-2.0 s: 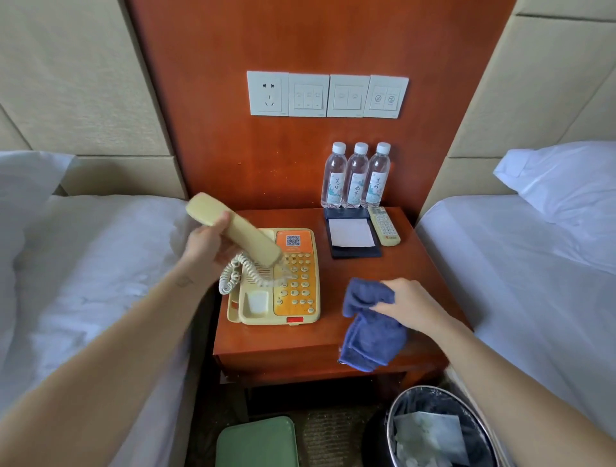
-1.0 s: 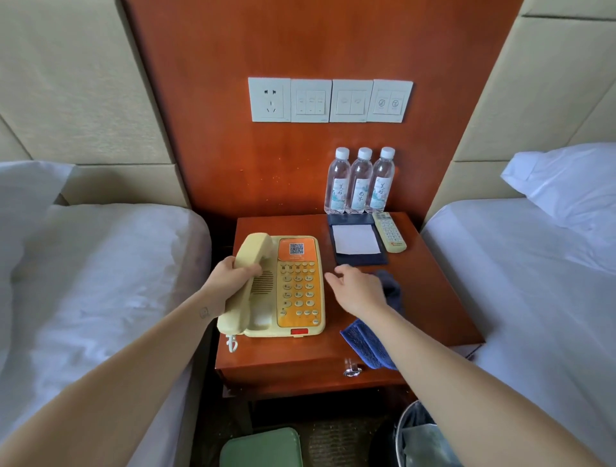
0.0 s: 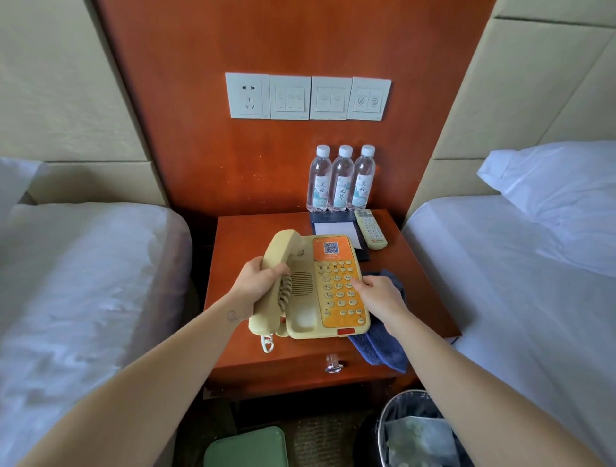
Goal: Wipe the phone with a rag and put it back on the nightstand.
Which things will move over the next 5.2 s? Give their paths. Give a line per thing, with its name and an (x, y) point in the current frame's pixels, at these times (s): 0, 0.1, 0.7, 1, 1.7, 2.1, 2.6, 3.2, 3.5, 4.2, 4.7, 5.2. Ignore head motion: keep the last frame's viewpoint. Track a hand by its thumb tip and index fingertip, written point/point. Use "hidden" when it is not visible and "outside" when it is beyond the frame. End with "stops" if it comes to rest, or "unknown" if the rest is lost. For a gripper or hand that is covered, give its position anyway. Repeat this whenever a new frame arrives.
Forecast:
cream phone handset with coiled cord: (272, 277) (257, 269) (244, 283) stops
blue rag: (385, 332) (385, 332) (401, 313) (400, 302) (400, 302) (400, 302) (400, 302) (400, 302) (400, 302) (400, 302) (395, 310) (369, 280)
left hand: (288, 267)/(280, 266) (269, 254)/(262, 260) (257, 268)/(233, 257) (277, 302)/(259, 296) (248, 282)/(253, 279) (287, 281)/(260, 286) (259, 247)/(247, 243) (267, 251)/(259, 244) (263, 254)/(258, 252) (266, 251)/(266, 231) (310, 314)/(295, 252) (304, 321)/(297, 256)
right hand: (352, 276)/(348, 288) (364, 274)/(360, 276) (363, 281)/(360, 270) (275, 275)/(289, 277) (271, 312)/(277, 303) (288, 286)/(281, 289) (291, 290)/(281, 287) (280, 264)/(284, 273) (269, 287)/(273, 282) (316, 253)/(304, 245) (395, 310)/(408, 288) (372, 263)/(366, 248)

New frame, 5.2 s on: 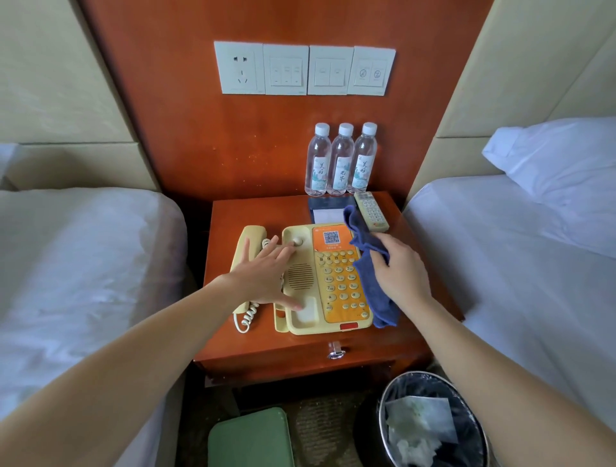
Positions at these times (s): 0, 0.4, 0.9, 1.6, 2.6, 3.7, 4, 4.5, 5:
blue rag: (373, 267) (338, 258) (324, 250) (347, 281) (348, 280) (352, 263) (349, 247) (380, 310) (379, 335)
left hand: (305, 309)/(297, 242) (300, 307)/(283, 235) stops
right hand: (375, 249)/(368, 232) (318, 243)/(324, 222) (308, 237)/(303, 226) (334, 280)/(334, 271) (320, 279)/(319, 250) (316, 254)/(317, 228) (318, 238)/(318, 215) (358, 263)/(361, 244) (363, 313)/(371, 285)

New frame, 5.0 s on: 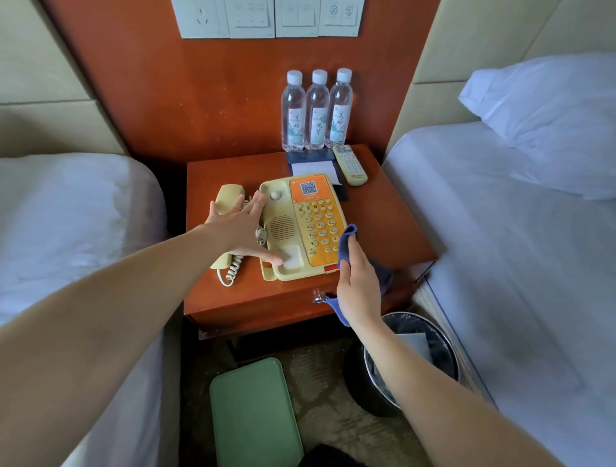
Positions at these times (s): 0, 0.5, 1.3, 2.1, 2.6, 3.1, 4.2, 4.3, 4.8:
blue rag: (358, 274) (307, 280) (340, 232) (326, 204) (335, 218) (338, 222) (329, 217) (329, 222) (330, 240)
left hand: (285, 264)/(265, 193) (285, 264)/(265, 193) (283, 264)/(263, 192) (284, 261)/(250, 188) (283, 261)/(258, 193) (283, 261)/(260, 195) (272, 275)/(262, 208) stops
right hand: (344, 258)/(351, 233) (292, 289)/(316, 266) (289, 204)/(291, 183) (271, 199)/(255, 182) (292, 232)/(271, 221) (284, 231)/(279, 219) (279, 239)/(268, 219) (280, 248)/(268, 227) (307, 287)/(275, 265)

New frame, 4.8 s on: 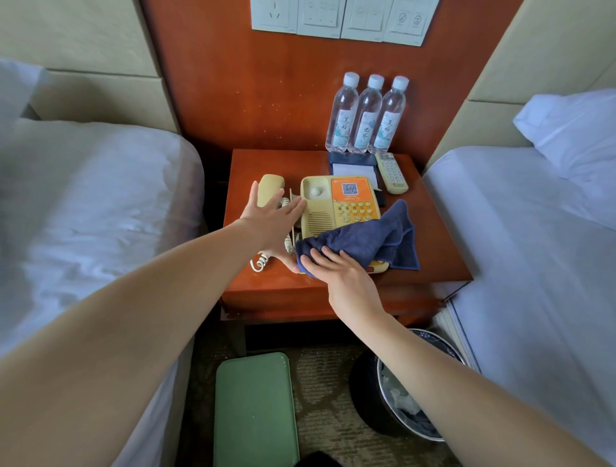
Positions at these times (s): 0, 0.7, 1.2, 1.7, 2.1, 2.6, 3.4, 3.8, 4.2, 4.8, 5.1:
cream phone base with orange keypad: (341, 225) (341, 225) (341, 225) (341, 225) (341, 225) (341, 225) (341, 225) (341, 225) (341, 225) (318, 237) (317, 249)
blue rag: (366, 243) (367, 247) (379, 248) (414, 242) (398, 240) (399, 210) (371, 251) (366, 249) (392, 248) (380, 259) (380, 261)
left hand: (304, 270)/(303, 197) (300, 272)/(303, 198) (300, 273)/(303, 200) (308, 273)/(303, 199) (321, 266)/(311, 189) (319, 264)/(309, 189) (320, 264)/(308, 190) (319, 261)/(307, 190) (321, 262)/(309, 190) (305, 211)/(288, 190) (308, 206)/(308, 193)
right hand: (335, 286)/(308, 259) (320, 276)/(313, 270) (351, 276)/(331, 249) (413, 225)/(417, 203) (359, 246)/(383, 216) (362, 196)/(369, 185) (331, 290)/(334, 254) (327, 279)/(323, 247) (365, 269)/(363, 238) (360, 259)/(359, 244) (364, 253)/(367, 239)

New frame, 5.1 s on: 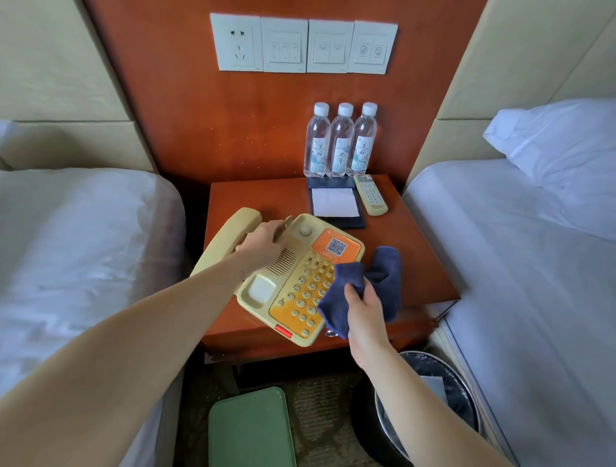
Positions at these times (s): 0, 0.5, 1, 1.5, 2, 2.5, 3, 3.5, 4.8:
blue rag: (363, 289) (380, 240) (344, 223) (377, 241) (374, 264) (353, 253) (329, 238) (325, 232) (315, 230)
left hand: (286, 238)/(286, 223) (294, 242)/(293, 225) (294, 244)/(290, 227) (297, 243)/(294, 228) (298, 243)/(294, 226) (277, 293)/(256, 244) (264, 315)/(239, 248) (263, 315)/(248, 249) (258, 314)/(261, 250)
right hand: (346, 282)/(349, 267) (349, 233)/(344, 241) (311, 221)/(309, 232) (351, 244)/(355, 258) (339, 286)/(341, 265) (315, 266)/(322, 243) (286, 240)/(297, 232) (272, 245)/(285, 254) (278, 254)/(280, 257)

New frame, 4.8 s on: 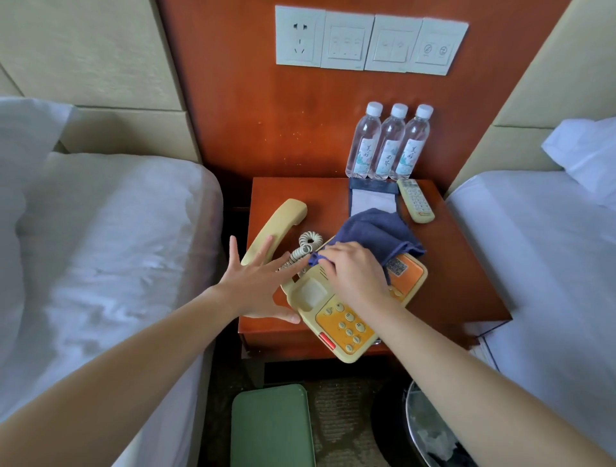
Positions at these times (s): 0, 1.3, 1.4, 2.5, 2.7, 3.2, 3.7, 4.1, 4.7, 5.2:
cream phone handset with coiled cord: (271, 233) (271, 233) (271, 233) (271, 233) (278, 226) (323, 208) (346, 256) (332, 270) stops
blue rag: (373, 238) (360, 248) (367, 252) (473, 274) (468, 285) (470, 269) stops
left hand: (304, 318)/(309, 253) (286, 269)/(297, 244) (289, 273)/(305, 236) (315, 251)/(304, 205) (282, 245)/(257, 214) (314, 230)/(306, 210) (337, 280)/(324, 253) (306, 249)/(288, 234) (305, 251)/(305, 249) (307, 268)/(297, 256)
right hand: (326, 258)/(327, 260) (301, 280)/(303, 283) (322, 286)/(332, 291) (495, 252)/(494, 252) (457, 258)/(467, 245) (382, 190)/(386, 184) (374, 224)/(376, 213) (365, 221)/(359, 213) (294, 232)/(315, 237) (351, 211)/(332, 207)

